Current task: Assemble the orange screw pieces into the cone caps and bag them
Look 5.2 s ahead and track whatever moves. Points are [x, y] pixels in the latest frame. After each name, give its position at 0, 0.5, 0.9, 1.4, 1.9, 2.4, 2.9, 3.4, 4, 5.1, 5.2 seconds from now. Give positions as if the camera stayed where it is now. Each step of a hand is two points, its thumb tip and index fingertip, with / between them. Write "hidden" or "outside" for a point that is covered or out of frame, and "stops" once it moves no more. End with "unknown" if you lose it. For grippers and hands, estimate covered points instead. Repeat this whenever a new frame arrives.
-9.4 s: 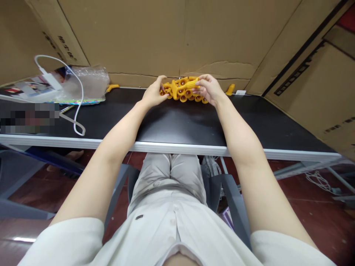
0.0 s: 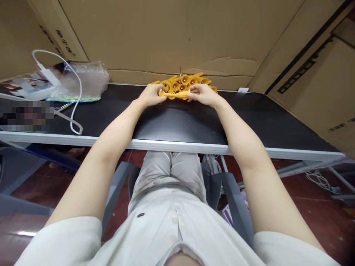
orange cone cap: [184, 95] [182, 93] [184, 92] [185, 92] [186, 92] [187, 90] [186, 91] [187, 91] [188, 90] [188, 88] [186, 86]
right hand: [181, 97]/[184, 93] [180, 95]/[185, 95] [182, 84]/[187, 93] [184, 95]/[186, 88] [186, 79]/[187, 94] [183, 89]/[189, 89] [189, 75]/[185, 94] [184, 83]/[190, 91] [184, 87]/[192, 88] [188, 77]/[188, 94] [186, 82]/[188, 90]

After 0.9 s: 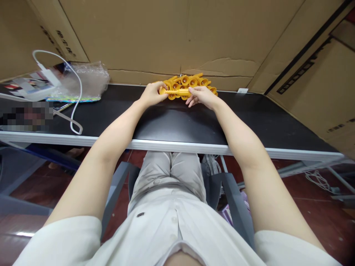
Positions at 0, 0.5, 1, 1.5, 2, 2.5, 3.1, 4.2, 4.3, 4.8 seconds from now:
left hand: [166, 96]/[165, 92] [170, 102]/[167, 98] [166, 97]/[166, 93] [168, 96]/[167, 93] [166, 95]/[167, 91] [166, 95]/[167, 91] [168, 95]/[168, 92] stops
right hand: [182, 84]/[187, 94] [184, 95]/[186, 88] [186, 80]/[186, 94] [183, 89]/[189, 89] [189, 75]/[185, 95] [184, 84]/[190, 92] [184, 87]/[192, 88] [188, 77]/[188, 94] [186, 82]/[188, 91] [183, 90]/[189, 90]

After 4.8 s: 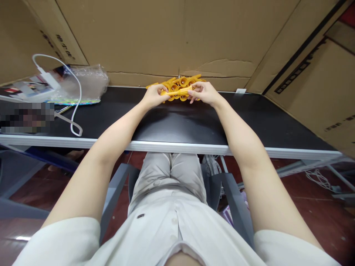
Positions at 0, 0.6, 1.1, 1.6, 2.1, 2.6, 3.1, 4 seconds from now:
right hand: [181, 91]/[188, 91] [182, 84]/[189, 96] [182, 95]/[183, 93] [181, 100]/[190, 100] [182, 97]/[185, 94] [183, 96]/[185, 93] [184, 97]/[187, 95] [186, 94]/[185, 91]

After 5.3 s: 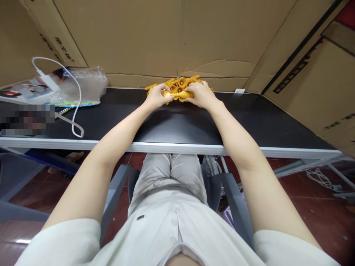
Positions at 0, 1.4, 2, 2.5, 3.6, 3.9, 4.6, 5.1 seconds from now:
orange T-handle screw piece: [168, 95] [168, 93] [164, 92] [166, 93] [176, 72] [169, 60] [175, 77] [176, 78]
orange cone cap: [186, 95] [187, 94] [182, 92] [186, 93] [192, 72] [180, 67] [176, 83] [177, 83]
left hand: [173, 99]/[168, 95] [170, 100]/[170, 90] [167, 99]/[165, 91] [170, 100]/[167, 92] [159, 94]/[159, 77] [158, 96]/[160, 83] [157, 101]/[153, 85] [159, 103]/[154, 90]
right hand: [180, 99]/[182, 96] [181, 99]/[183, 97] [183, 102]/[183, 87] [179, 99]/[180, 93] [180, 70]/[186, 64] [172, 71]/[171, 59] [179, 86]/[177, 73] unknown

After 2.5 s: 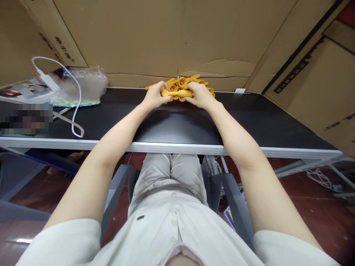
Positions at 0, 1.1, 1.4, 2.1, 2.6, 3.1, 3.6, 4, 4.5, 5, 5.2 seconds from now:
orange T-handle screw piece: [166, 93] [176, 72] [170, 60] [175, 77] [177, 78] [177, 78] [178, 78] [178, 78] [178, 77] [182, 78] [187, 80]
orange cone cap: [186, 93] [192, 72] [180, 67] [176, 83] [177, 83] [177, 83] [178, 83] [178, 83] [178, 83] [184, 83] [190, 84]
pile of orange assembled cone pieces: [181, 88] [181, 88] [181, 88] [181, 88] [181, 88] [181, 89] [182, 90] [182, 90] [182, 90] [188, 90] [193, 91]
left hand: [170, 99]/[167, 92] [159, 94]/[159, 77] [159, 95]/[160, 83] [157, 101]/[154, 85] [159, 103]/[154, 89] [157, 103]/[153, 89] [157, 100]/[154, 89] [152, 96]/[153, 91] [150, 92]/[151, 88] [156, 96]/[158, 90] [164, 97]/[165, 90]
right hand: [179, 99]/[181, 93] [181, 70]/[187, 63] [172, 70]/[172, 59] [179, 86]/[177, 73] unknown

